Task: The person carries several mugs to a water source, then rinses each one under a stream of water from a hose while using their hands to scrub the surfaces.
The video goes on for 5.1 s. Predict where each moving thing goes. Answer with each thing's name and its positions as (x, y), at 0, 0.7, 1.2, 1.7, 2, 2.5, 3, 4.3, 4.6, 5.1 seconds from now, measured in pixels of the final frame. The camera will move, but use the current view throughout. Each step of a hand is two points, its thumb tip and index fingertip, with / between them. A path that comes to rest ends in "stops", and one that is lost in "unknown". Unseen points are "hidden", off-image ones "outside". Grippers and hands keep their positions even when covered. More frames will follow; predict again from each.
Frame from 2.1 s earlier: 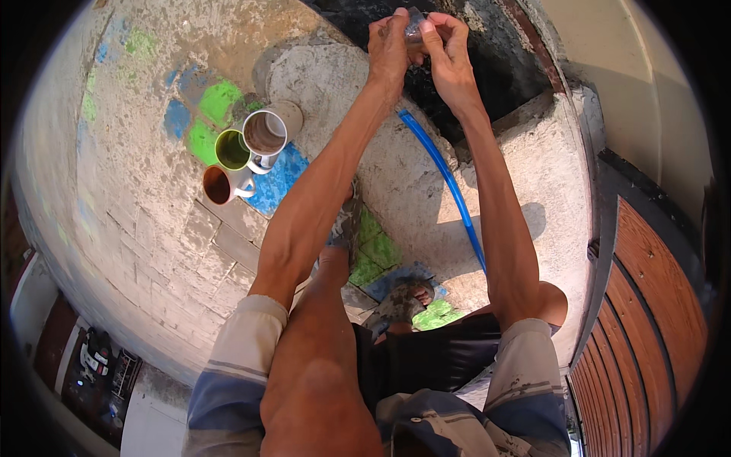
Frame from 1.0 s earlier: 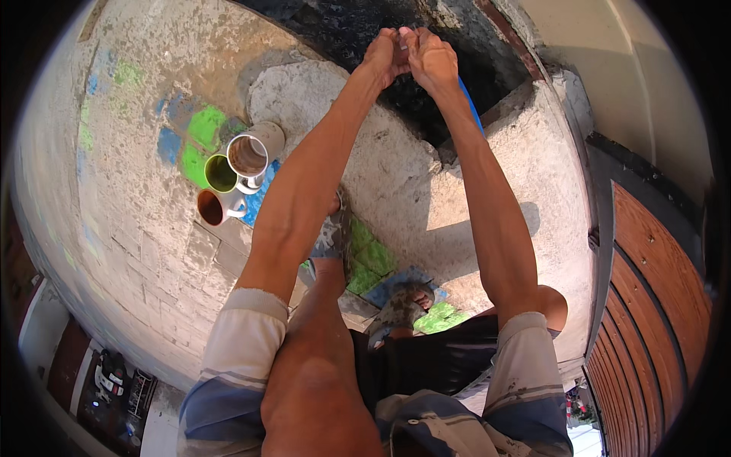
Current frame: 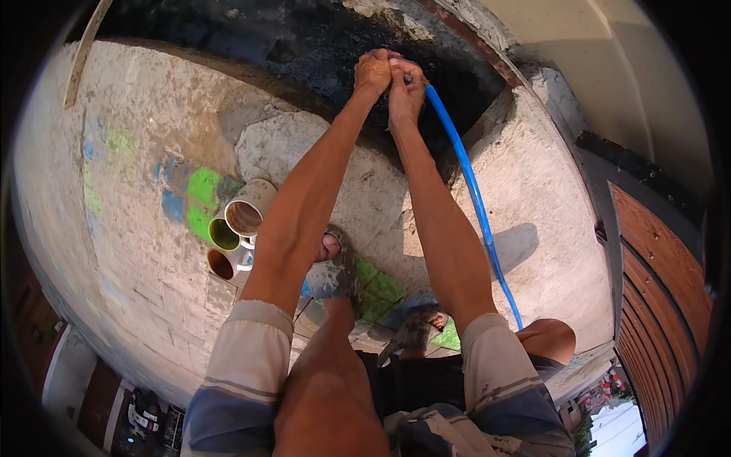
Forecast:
clear drinking glass: (402, 69) (382, 66) (387, 64) (385, 65) (370, 76) (535, 181) (542, 197) stops
large white mug with stained interior: (248, 209) (248, 209) (248, 209) (248, 209) (248, 209) (248, 209) (249, 187) (392, 85) (383, 82) (319, 81)
left hand: (378, 53)/(389, 62) (368, 49)/(370, 69) (369, 43)/(374, 54) (365, 52)/(373, 58) (346, 40)/(332, 53) (252, 220)/(224, 178) (269, 197)/(236, 158) (383, 106)/(392, 70) (377, 100)/(386, 66) (316, 76)/(318, 53)
right hand: (399, 59)/(387, 71) (380, 61)/(372, 73) (375, 49)/(382, 57) (366, 55)/(394, 61) (387, 62)/(344, 65) (521, 177)/(551, 172) (525, 201)/(563, 202) (458, 177)/(481, 175) (384, 151)/(387, 131) (310, 107)/(326, 93)

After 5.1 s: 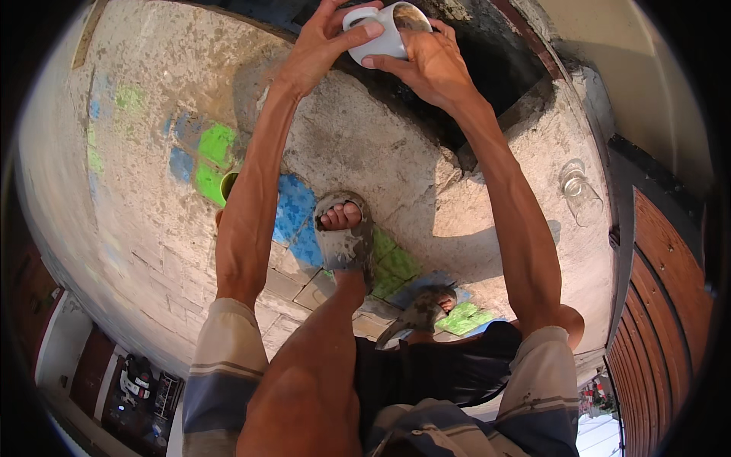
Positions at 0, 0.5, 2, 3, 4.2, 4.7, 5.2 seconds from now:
large white mug with stained interior: (386, 34) (366, 26) (411, 47) (456, 48) (434, 50) (405, 53) (422, 37)
blue water hose: (498, 181) (498, 181) (498, 181) (498, 181) hidden hidden (449, 91)
left hand: (382, 30)/(385, 9) (348, 4)/outside (383, 18)/(415, 22) (411, 16)/(407, 7) (397, 29)/(420, 28) (380, 27)/(404, 30) (400, 15)/(422, 24)
right hand: (369, 61)/(384, 51) (352, 51)/(356, 39) (388, 85)/(415, 58) (416, 60)/(433, 47) (452, 26)/(448, 39) (456, 51)/(462, 48) (458, 100)/(453, 73)

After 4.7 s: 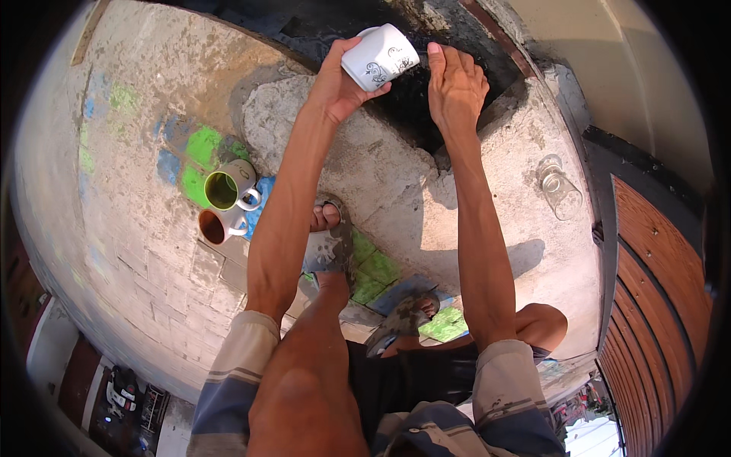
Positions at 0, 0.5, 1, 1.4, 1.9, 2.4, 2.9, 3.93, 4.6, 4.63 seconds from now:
large white mug with stained interior: (380, 57) (397, 43) (403, 58) (401, 60) (396, 45) (400, 50) (475, 82) (555, 151) stops
white mug with green interior: (228, 185) (228, 185) (228, 185) (228, 185) (228, 185) (228, 185) (228, 185) (230, 179) (374, 45) (378, 44)
blue water hose: hidden (423, 92) (449, 91) (442, 96) (450, 92) (447, 87) (455, 185) (455, 185) (435, 174) (436, 173)
left hand: (357, 34)/(381, 37) (377, 23)/(399, 31) (391, 23)/(414, 44) (386, 28)/(406, 44) (405, 35)/(382, 21) (402, 28)/(387, 22) (452, 44)/(459, 40) (246, 181)/(213, 163) (355, 28)/(380, 36) (356, 29)/(383, 38)
right hand: (429, 54)/(436, 51) (429, 97)/(424, 73) (460, 99)/(450, 85) (455, 103)/(447, 90) (457, 98)/(452, 85) (453, 96)/(447, 82) (464, 89)/(524, 42) (447, 134)/(471, 101) (394, 85)/(406, 62) (390, 87)/(403, 62)

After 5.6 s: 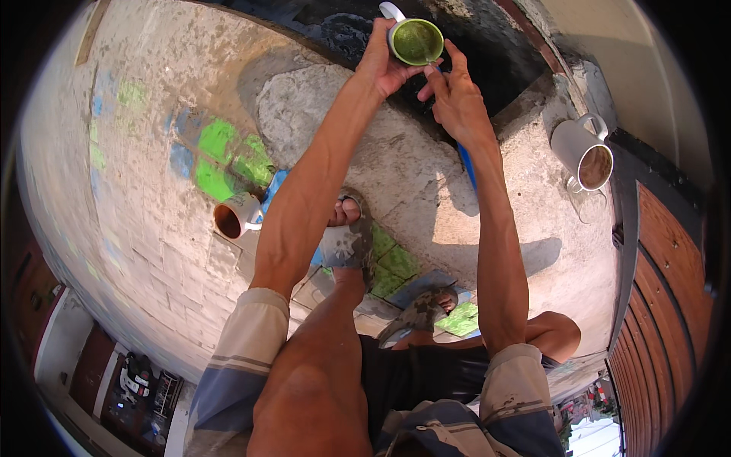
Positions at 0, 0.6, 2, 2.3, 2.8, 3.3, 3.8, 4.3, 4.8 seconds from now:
white mug with green interior: (416, 42) (412, 47) (402, 49) (420, 30) (411, 36) (404, 58) (421, 37) (405, 42) (414, 62)
blue water hose: (467, 165) (463, 163) (478, 202) stops
left hand: (391, 19)/(426, 30) (388, 26)/(421, 37) (385, 23)/(405, 39) (384, 5)/(396, 5) (378, 16)/(398, 16) (402, 19)/(410, 42) (388, 12)/(415, 21) (355, 19)/(391, 18) (398, 25)/(425, 49)
right hand: (428, 71)/(452, 45) (421, 76)/(449, 48) (386, 71)/(390, 55) (421, 8)/(405, 18) (412, 26)/(405, 47) (384, 96)/(401, 71) (417, 24)/(430, 34) (443, 10)/(421, 30) (420, 43)/(414, 25)

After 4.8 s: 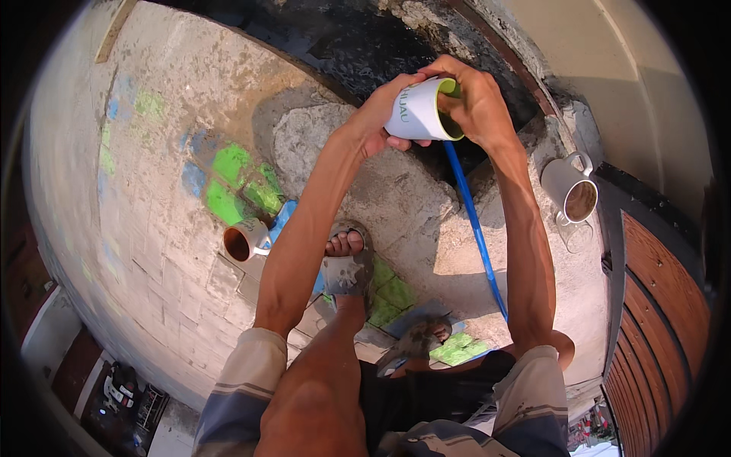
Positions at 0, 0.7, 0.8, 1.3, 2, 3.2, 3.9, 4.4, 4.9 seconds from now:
white mug with green interior: (425, 110) (442, 157) (455, 180) (541, 271) (547, 266) stops
white mug with brown interior: (244, 240) (244, 240) (244, 240) (243, 241) (242, 241) (425, 90) (419, 96) stops
blue water hose: (476, 228) (476, 228) (476, 228) (476, 228) (476, 228) (452, 155) (447, 148) (449, 149) (455, 146)
left hand: (411, 72)/(433, 95) (409, 102)/(437, 120) (429, 119)/(447, 140) (277, 212)/(247, 186) (262, 238)/(236, 220) (400, 59)/(427, 66) (392, 64)/(416, 72) (388, 66)/(416, 74) (387, 70)/(415, 75)
right hand: (430, 90)/(425, 73) (436, 150)/(457, 98) (429, 199)/(469, 132) (518, 274)/(557, 260) (528, 270)/(564, 263) (442, 160)/(438, 125) (435, 155)/(436, 117) (434, 155)/(434, 117) (442, 154)/(444, 119)

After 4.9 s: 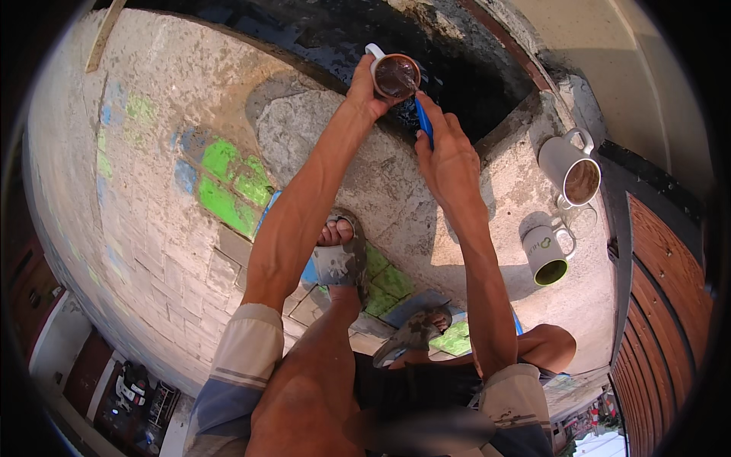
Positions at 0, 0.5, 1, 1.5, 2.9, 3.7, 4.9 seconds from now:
white mug with brown interior: (395, 75) (394, 71) (376, 64) (375, 76) (374, 82) (390, 96) (391, 64)
blue water hose: (425, 122) (471, 231) stops
left hand: (368, 54)/(398, 56) (379, 52)/(395, 60) (357, 37)/(373, 43) (362, 41)/(380, 45) (363, 46)/(385, 58) (364, 58)/(374, 64) (383, 51)/(394, 68)
right hand: (426, 135)/(426, 99) (371, 75)/(389, 81) (349, 83)/(369, 70) (344, 105)/(362, 77) (362, 101)/(374, 85) (409, 56)/(407, 81) (537, 155)/(583, 136)

